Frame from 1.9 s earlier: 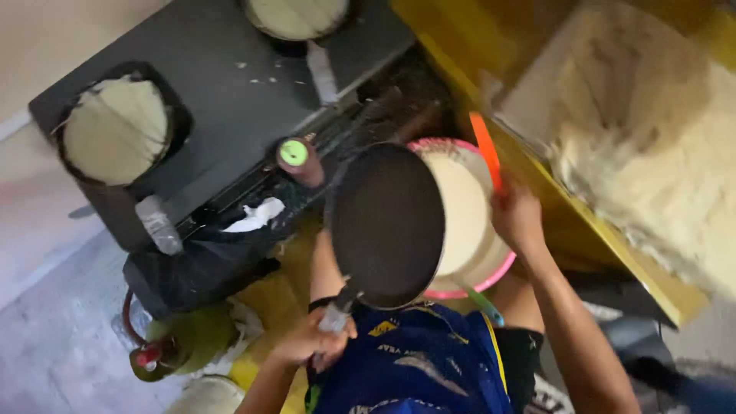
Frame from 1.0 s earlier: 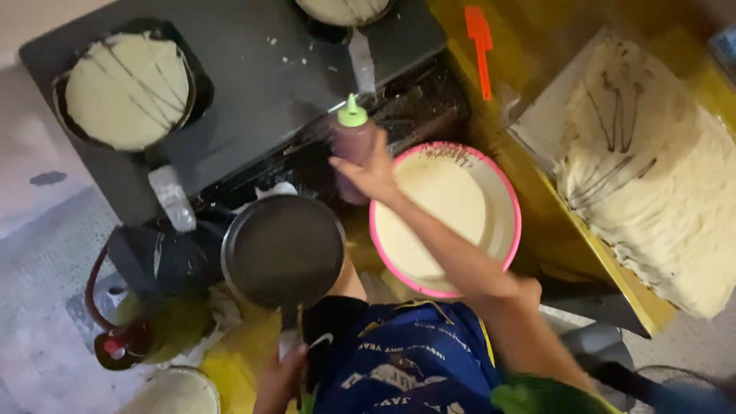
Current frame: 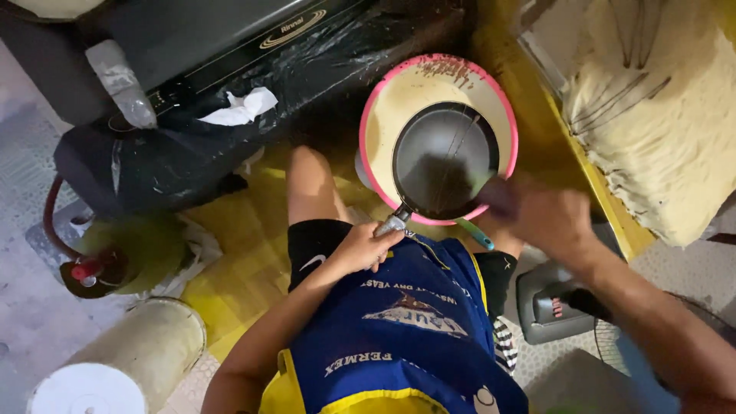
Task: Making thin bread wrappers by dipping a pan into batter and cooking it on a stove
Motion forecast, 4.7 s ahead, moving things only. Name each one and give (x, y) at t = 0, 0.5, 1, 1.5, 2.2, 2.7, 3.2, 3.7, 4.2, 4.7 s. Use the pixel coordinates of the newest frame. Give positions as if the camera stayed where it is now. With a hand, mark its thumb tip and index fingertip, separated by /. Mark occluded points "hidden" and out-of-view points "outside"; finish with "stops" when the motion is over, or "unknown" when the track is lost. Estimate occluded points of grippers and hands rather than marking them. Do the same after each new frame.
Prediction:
black frying pan with wrapped handle: (445, 161) (326, 104) (223, 107) (408, 145) (440, 128) (421, 114) (469, 127) (470, 146) (453, 143) (466, 142)
brown squeeze bottle with green cap: (504, 198) (430, 51) (313, 41) stops
ladle with green handle: (467, 227) (467, 227) (470, 209) (472, 191) (490, 171) (517, 137) (491, 165) (514, 156) (525, 167) (465, 212)
left hand: (401, 233)/(389, 245) (323, 212)/(320, 227) (285, 247)/(276, 245) (368, 214)/(338, 221) (396, 173)/(379, 188) (377, 180)/(377, 201) (429, 186)/(416, 203) (419, 203)/(399, 212) (407, 206)/(383, 208) (395, 185)/(374, 172)
right hand: (493, 227)/(516, 194) (399, 75)/(442, 33) (353, 117)/(385, 71) (492, 211)/(494, 215) (529, 226)/(536, 200) (549, 205)/(559, 172) (524, 229)/(532, 200) (521, 218)/(536, 199) (534, 230)/(546, 217) (474, 235)/(478, 234)

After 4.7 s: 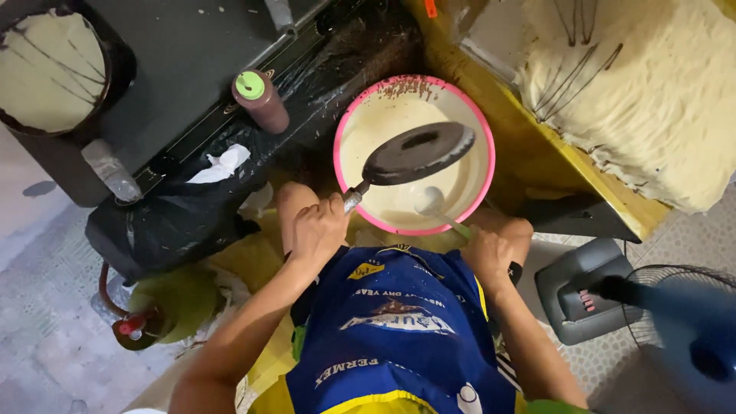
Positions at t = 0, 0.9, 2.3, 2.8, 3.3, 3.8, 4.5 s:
black frying pan with wrapped handle: (419, 154) (413, 151) (68, 85) stops
black frying pan with wrapped handle: (49, 71) (49, 71) (570, 57) (597, 3) (329, 26) (151, 194) (398, 182)
brown squeeze bottle with green cap: (260, 101) (260, 101) (260, 101) (260, 101) (260, 101) (264, 102) (425, 162)
left hand: (356, 208)/(335, 200) (339, 203)/(337, 200) (122, 207)/(155, 228) (256, 219)/(272, 241) (389, 184)/(368, 151) (235, 290)/(230, 299) (374, 256)/(365, 268)
right hand: (463, 239)/(470, 238) (211, 196)/(245, 205) (546, 180)/(544, 166) (625, 110)/(645, 61) (418, 137)/(402, 148) (248, 139)/(285, 75) (426, 193)/(438, 162)

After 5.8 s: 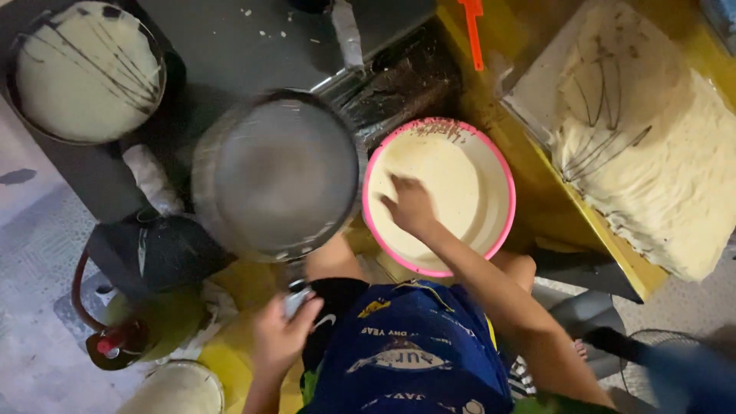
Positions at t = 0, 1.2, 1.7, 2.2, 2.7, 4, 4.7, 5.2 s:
black frying pan with wrapped handle: (279, 175) (441, 185) (421, 171) (461, 152) (474, 212) (456, 182) (467, 184) (434, 157)
ladle with green handle: hidden (500, 218) (520, 184) (507, 212) (497, 215) (549, 206) (468, 255) (485, 266)
left hand: (315, 303)/(308, 303) (398, 230)/(387, 243) (382, 228)/(384, 247) (425, 235)/(421, 247) (438, 244)/(418, 250) (413, 248)/(398, 245) (395, 235)/(386, 229) (398, 231)/(378, 234)
right hand: (377, 201)/(391, 172) (542, 262)/(542, 239) (557, 231)/(559, 208) (564, 270)/(559, 246) (528, 261)/(536, 242) (572, 257)/(584, 237) (482, 276)/(484, 280) (466, 139)/(469, 117)

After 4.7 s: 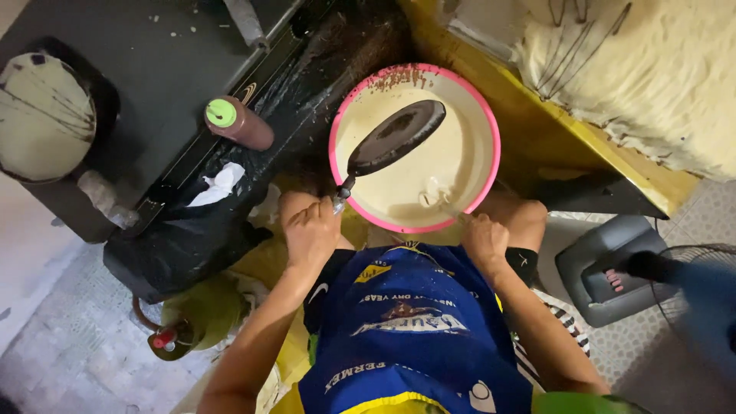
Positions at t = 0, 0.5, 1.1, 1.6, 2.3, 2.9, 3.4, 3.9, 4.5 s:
black frying pan with wrapped handle: (397, 138) (366, 117) outside outside outside outside outside hidden hidden
black frying pan with wrapped handle: hidden outside outside (499, 29) outside (235, 71) (175, 192) (401, 179) (396, 164)
brown squeeze bottle with green cap: (238, 123) (238, 123) (238, 123) (238, 123) (238, 123) (249, 115) (258, 107) (441, 170) (472, 184)
ladle with green handle: (451, 208) (464, 217) stops
left hand: (337, 206)/(326, 202) (350, 201)/(335, 207) (269, 28)/(284, 51) outside/(258, 25) (385, 184)/(386, 209) (337, 196)/(324, 184) (248, 288)/(251, 301) (384, 255)/(373, 274) (376, 247)/(372, 260)
right hand: (467, 227)/(471, 230) (373, 92)/(373, 67) outside (538, 137)/(541, 166) (634, 75)/(669, 21) (340, 165)/(330, 190) (245, 127)/(265, 96) (436, 207)/(460, 174) (447, 198)/(478, 164)

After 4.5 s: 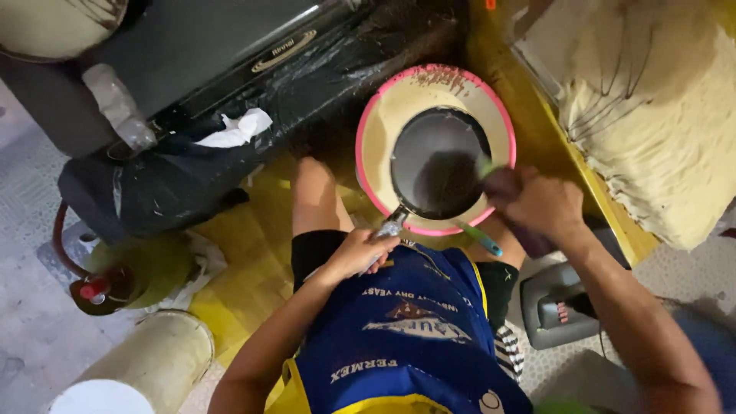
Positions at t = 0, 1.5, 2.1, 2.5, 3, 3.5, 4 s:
black frying pan with wrapped handle: (440, 163) (427, 151) (440, 131) (426, 124) (462, 120) (476, 162) (494, 166)
brown squeeze bottle with green cap: (513, 201) (304, 63) stops
ladle with green handle: (471, 231) (519, 194) (494, 171) (514, 145) (495, 169) (500, 166) (519, 163)
left hand: (397, 240)/(386, 252) (376, 215)/(347, 221) (391, 180)/(381, 200) (373, 188)/(376, 209) (418, 196)/(415, 214) (423, 208)/(403, 222) (418, 225)/(407, 239)
right hand: (489, 209)/(519, 185) (553, 223)/(550, 217) (543, 229)/(542, 201) (557, 209)/(562, 181) (549, 234)/(546, 209) (524, 226)/(534, 201) (540, 225)/(555, 201)

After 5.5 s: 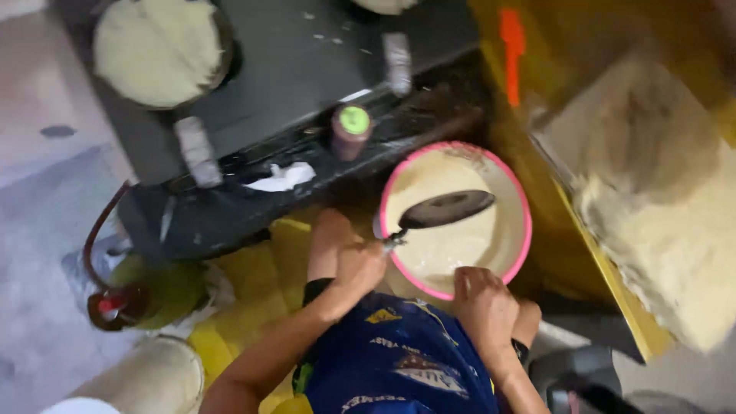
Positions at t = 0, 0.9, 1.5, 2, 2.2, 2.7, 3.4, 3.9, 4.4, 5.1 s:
black frying pan with wrapped handle: (160, 48) outside (481, 171) (636, 161) (647, 159) (603, 82) (230, 150) (411, 216) (460, 240) (157, 157)
black frying pan with wrapped handle: (446, 209) (309, 44) (174, 46) (169, 57) stops
brown squeeze bottle with green cap: (352, 130) (352, 130) (352, 130) (352, 130) (352, 130) (352, 130) (352, 127) (466, 283) (520, 274) (358, 147)
left hand: (373, 256)/(377, 262) (293, 162)/(303, 170) (191, 133)/(201, 140) (149, 165)/(143, 176) (185, 189)/(171, 197) (433, 240)/(422, 217) (282, 275)/(260, 282) (383, 301)/(366, 299) (422, 316)/(400, 312) (267, 280)/(252, 286)
right hand: (463, 276)/(460, 276) (261, 91)/(226, 94) (522, 291)/(493, 268) (642, 260)/(673, 234) (643, 257)/(674, 231) (638, 212)/(649, 178) (320, 159)/(371, 115) (443, 294)/(460, 253) (494, 284)/(521, 260) (343, 164)/(373, 127)

